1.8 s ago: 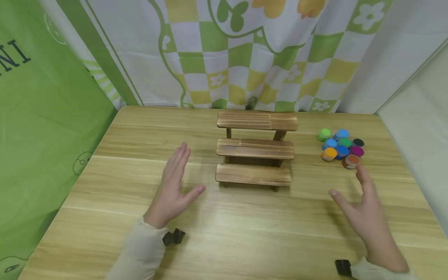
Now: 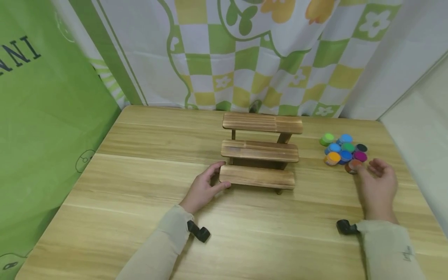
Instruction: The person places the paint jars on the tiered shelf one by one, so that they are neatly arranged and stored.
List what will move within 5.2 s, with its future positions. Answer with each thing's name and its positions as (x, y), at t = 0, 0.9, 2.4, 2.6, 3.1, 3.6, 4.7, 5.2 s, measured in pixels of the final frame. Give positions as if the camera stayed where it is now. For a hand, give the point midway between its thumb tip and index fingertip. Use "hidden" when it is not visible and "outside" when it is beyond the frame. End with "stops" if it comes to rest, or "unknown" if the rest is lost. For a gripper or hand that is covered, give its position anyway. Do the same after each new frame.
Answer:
reddish-brown paint jar: (354, 166) (355, 166) (351, 152) (348, 152) (336, 151) (326, 150) (290, 132) (270, 122)
right hand: (364, 160) (356, 164) (352, 152) (350, 150) (339, 150) (329, 149) (294, 132) (273, 123)

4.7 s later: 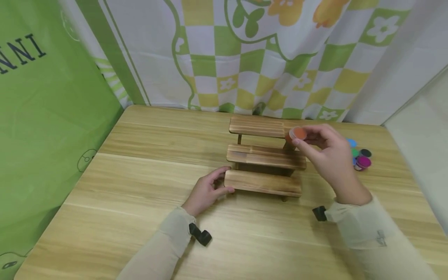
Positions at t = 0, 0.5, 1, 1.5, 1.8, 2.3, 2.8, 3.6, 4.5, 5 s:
reddish-brown paint jar: (296, 135) (276, 125) (258, 121) (249, 119) (245, 119) stops
right hand: (300, 135) (278, 126) (261, 121) (251, 120) (245, 120) (245, 120) (251, 121) (281, 128) (314, 139) (328, 140)

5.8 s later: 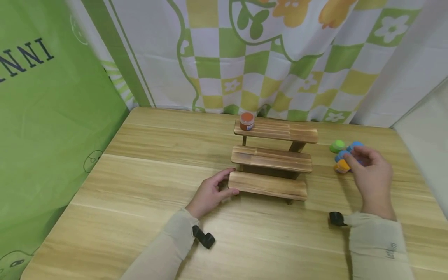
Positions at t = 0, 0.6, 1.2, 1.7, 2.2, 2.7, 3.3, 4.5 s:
orange-yellow paint jar: (342, 166) (342, 166) (341, 166) (338, 167) (340, 162) (345, 154) (337, 143) (293, 127)
right hand: (350, 151) (347, 158) (343, 160) (337, 163) (340, 157) (347, 149) (340, 139) (293, 125)

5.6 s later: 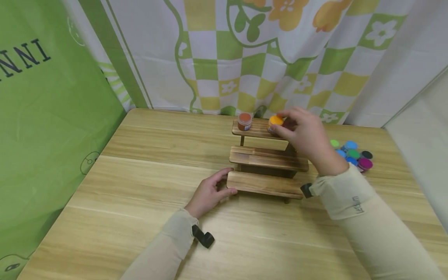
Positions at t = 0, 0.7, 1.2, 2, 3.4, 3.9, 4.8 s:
right hand: (277, 123) (277, 123) (285, 125) (309, 134) (330, 147) (344, 147) (367, 155)

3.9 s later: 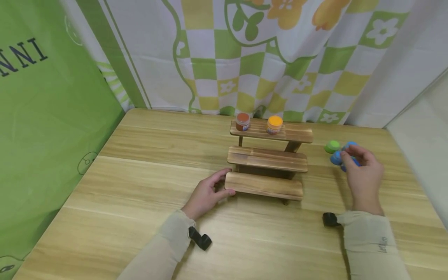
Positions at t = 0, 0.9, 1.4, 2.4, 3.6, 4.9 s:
magenta paint jar: (367, 166) (367, 166) (368, 166) (372, 162) (361, 140) (317, 134)
right hand: (345, 148) (368, 156) (366, 161) (370, 160) (359, 137) (321, 134)

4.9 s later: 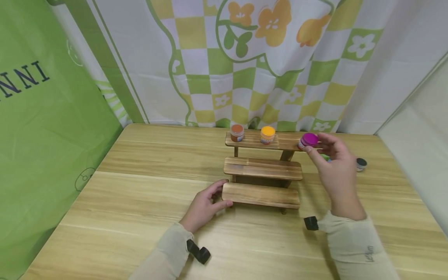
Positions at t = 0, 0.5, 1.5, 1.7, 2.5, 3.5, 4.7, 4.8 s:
magenta paint jar: (308, 142) (304, 140) (298, 138) stops
right hand: (313, 141) (309, 144) (304, 145) (304, 144) (315, 145) (330, 149) (343, 160) (344, 161)

